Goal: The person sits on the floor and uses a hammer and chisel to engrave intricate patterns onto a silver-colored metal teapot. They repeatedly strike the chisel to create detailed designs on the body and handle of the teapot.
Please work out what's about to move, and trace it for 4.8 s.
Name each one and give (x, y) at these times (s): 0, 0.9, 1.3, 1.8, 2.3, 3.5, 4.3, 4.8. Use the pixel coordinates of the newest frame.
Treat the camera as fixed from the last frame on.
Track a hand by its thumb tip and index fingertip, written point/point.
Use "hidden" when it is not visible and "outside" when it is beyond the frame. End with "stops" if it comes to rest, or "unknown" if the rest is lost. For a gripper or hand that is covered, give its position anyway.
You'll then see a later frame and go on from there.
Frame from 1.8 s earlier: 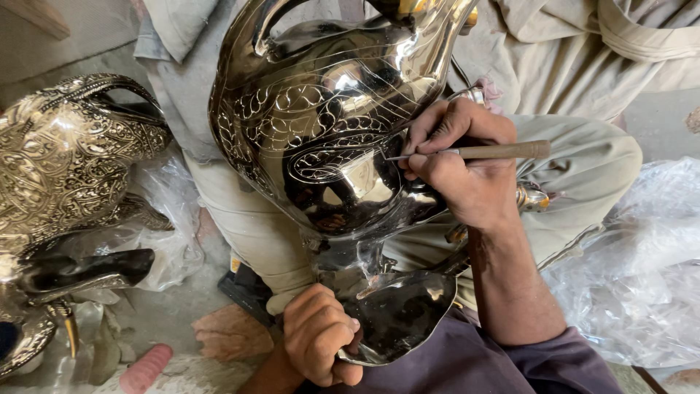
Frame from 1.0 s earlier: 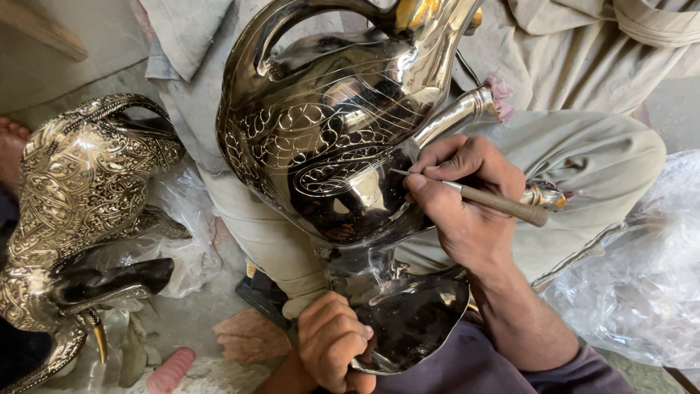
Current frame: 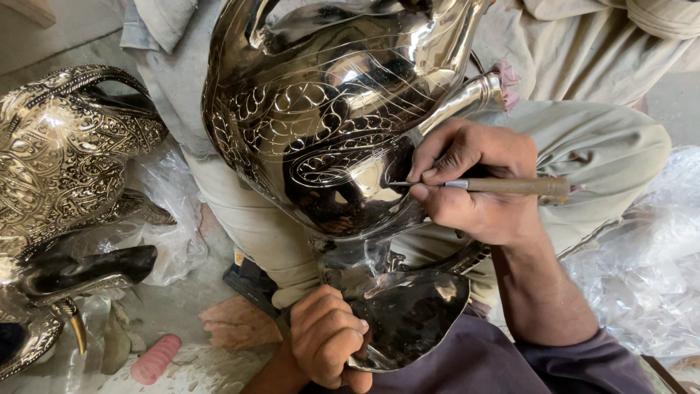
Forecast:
shiny partly engraved metal elephant figure: (342, 172) (339, 171) (340, 171) (340, 167) (344, 167) (352, 170) (342, 170) (246, 227)
wooden-handled engraving chisel: (479, 185) (490, 188) (497, 190) (489, 181) (470, 196) (456, 221) (548, 163) (499, 230)
left hand: (366, 392)/(355, 332) (362, 392)/(354, 332) (363, 390)/(355, 332) (364, 386)/(354, 330) (366, 391)/(355, 333) (363, 391)/(353, 332) (351, 391)/(348, 323) (195, 320)/(231, 291)
right hand: (419, 188)/(439, 180) (434, 191)/(456, 189) (436, 193)/(458, 194) (429, 175)/(447, 174) (419, 175)/(441, 177) (393, 210)/(413, 206) (485, 145)/(502, 149) (461, 207)/(477, 205)

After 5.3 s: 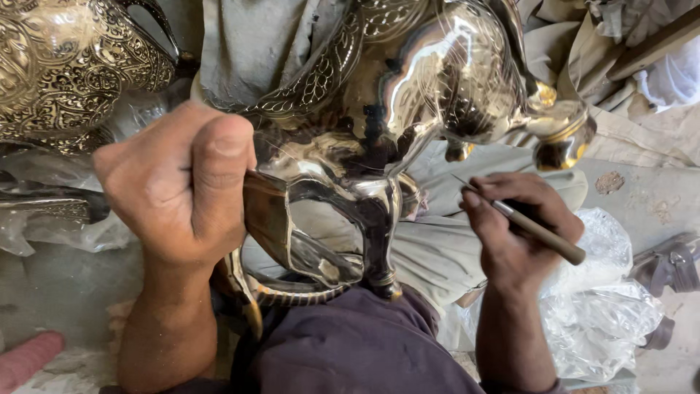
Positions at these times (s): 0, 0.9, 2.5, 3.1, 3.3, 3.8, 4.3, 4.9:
shiny partly engraved metal elephant figure: (377, 120) (344, 107) (429, 95) (449, 132) (448, 136) (462, 135) (454, 136) (447, 142)
wooden-handled engraving chisel: (518, 219) (465, 182) (506, 257) (586, 191) (597, 194) (576, 173) (557, 179) (536, 186)
left hand: (233, 126)/(247, 150) (252, 114)/(251, 147) unknown
right hand: (473, 194)/(485, 191) (409, 152)/(438, 156) (499, 233)/(493, 222) (580, 152)/(568, 176) (607, 162)/(604, 164) (537, 153)/(544, 143) (516, 153)/(532, 153) (494, 162)/(515, 163)

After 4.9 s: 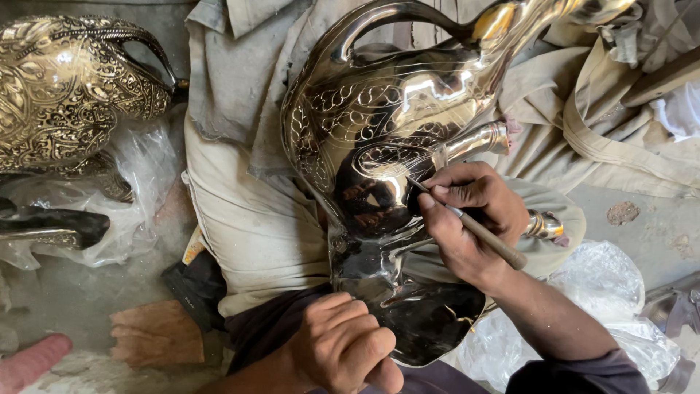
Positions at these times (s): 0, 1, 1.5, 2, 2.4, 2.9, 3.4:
shiny partly engraved metal elephant figure: (383, 175) (376, 175) (368, 169) (353, 164) (351, 159) (341, 164) (331, 162)
wooden-handled engraving chisel: (466, 221) (448, 239) (500, 197) (434, 233) (418, 229) (395, 231) (388, 235)
left hand: (393, 358)/(376, 340) (402, 379)/(377, 341) (383, 349)/(349, 307) (389, 341)/(347, 306) (391, 337)/(346, 306) (387, 335)/(334, 318) (378, 337)/(335, 314)
right hand: (428, 196)/(446, 197) (406, 225)/(420, 218) (468, 185)/(478, 183) (404, 195)/(425, 200) (386, 193)/(407, 201) (362, 207)/(376, 202) (350, 222)/(357, 211)

